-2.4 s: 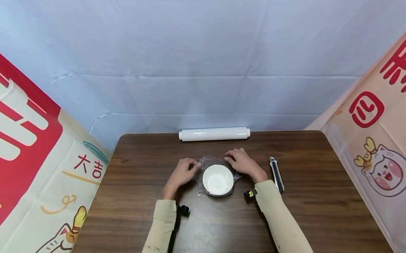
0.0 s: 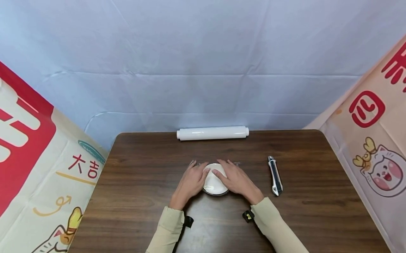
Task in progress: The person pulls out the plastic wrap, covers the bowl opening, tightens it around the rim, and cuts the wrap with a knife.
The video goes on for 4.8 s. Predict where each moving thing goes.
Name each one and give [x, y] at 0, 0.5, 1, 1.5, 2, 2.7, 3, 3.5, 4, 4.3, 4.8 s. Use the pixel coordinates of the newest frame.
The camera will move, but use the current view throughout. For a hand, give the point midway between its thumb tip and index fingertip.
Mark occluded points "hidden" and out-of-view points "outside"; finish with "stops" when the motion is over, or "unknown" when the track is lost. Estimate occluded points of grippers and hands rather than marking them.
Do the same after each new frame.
left hand: [213, 165] [212, 169] [214, 164] [215, 164] [215, 164] [218, 161] [231, 168] [232, 177] [233, 177] stops
right hand: [220, 165] [223, 166] [222, 166] [221, 166] [224, 167] [252, 168] [240, 183] [237, 178] [234, 168] [231, 161] [226, 161]

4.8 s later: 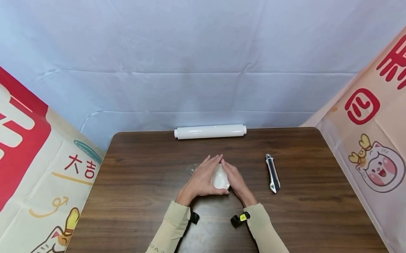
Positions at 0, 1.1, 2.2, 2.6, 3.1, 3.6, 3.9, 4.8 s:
left hand: [229, 172] [197, 170] [188, 163] [198, 172] [206, 160] [212, 160] [211, 161] [205, 163]
right hand: [224, 160] [223, 163] [222, 164] [222, 163] [222, 163] [222, 161] [220, 162] [233, 174]

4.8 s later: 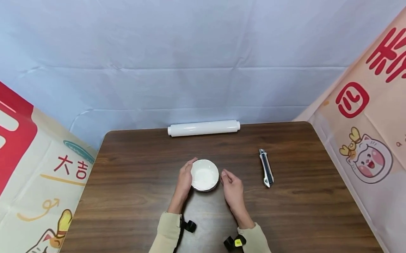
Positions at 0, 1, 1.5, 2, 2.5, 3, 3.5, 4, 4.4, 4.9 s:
left hand: [199, 160] [198, 166] [199, 163] [203, 163] [204, 159] stops
right hand: [228, 171] [224, 167] [223, 162] [223, 163] [222, 157] [220, 160] [219, 160] [220, 158] [216, 160] [216, 160]

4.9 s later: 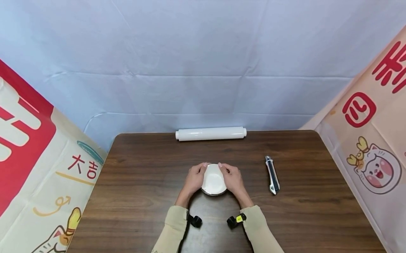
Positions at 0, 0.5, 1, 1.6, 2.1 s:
left hand: [214, 163] [214, 163] [206, 168] [209, 165] [209, 172]
right hand: [223, 164] [226, 163] [230, 177] [230, 167] [234, 167]

